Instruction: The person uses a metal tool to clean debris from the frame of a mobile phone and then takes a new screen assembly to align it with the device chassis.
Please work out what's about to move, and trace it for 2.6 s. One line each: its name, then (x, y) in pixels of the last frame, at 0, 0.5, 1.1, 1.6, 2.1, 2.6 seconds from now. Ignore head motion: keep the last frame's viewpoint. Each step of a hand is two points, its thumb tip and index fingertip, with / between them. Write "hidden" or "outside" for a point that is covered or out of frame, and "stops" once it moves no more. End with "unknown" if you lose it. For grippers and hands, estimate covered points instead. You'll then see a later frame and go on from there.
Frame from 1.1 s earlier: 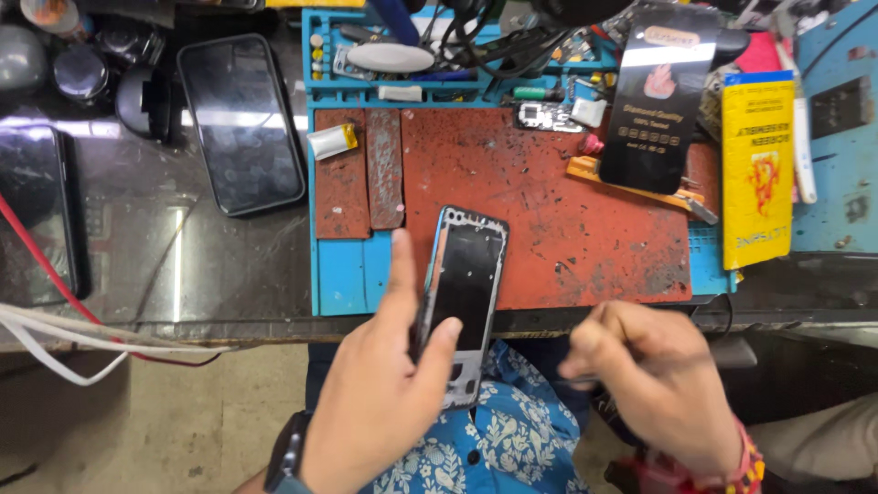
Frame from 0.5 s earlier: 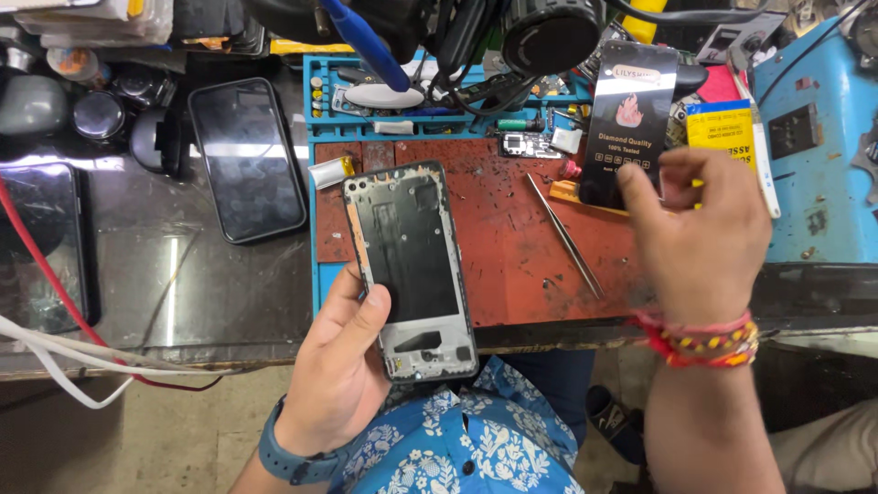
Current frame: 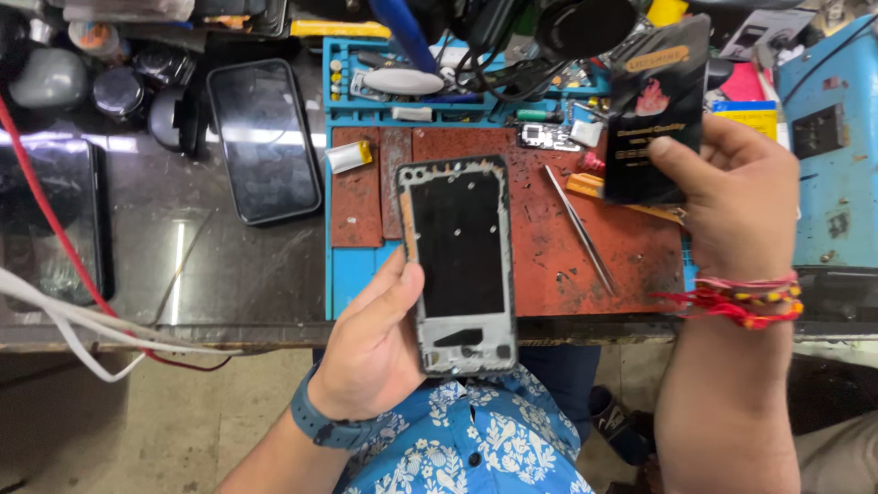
phone chassis frame: (460, 266) (472, 247) (452, 260) (446, 258) (437, 264) (444, 260)
black Lilyshine replacement screen: (656, 113) (617, 232) (540, 265) (529, 269) (517, 257) (514, 257)
left hand: (412, 270)/(453, 230) (404, 247)/(479, 215) (402, 272)/(490, 213) (400, 282)/(484, 214) (388, 282)/(492, 212) (408, 271)/(495, 222)
right hand: (661, 142)/(669, 116) (624, 295)/(633, 267) (549, 330)/(574, 291) (536, 334)/(559, 298) (538, 316)/(548, 279) (527, 315)/(543, 262)

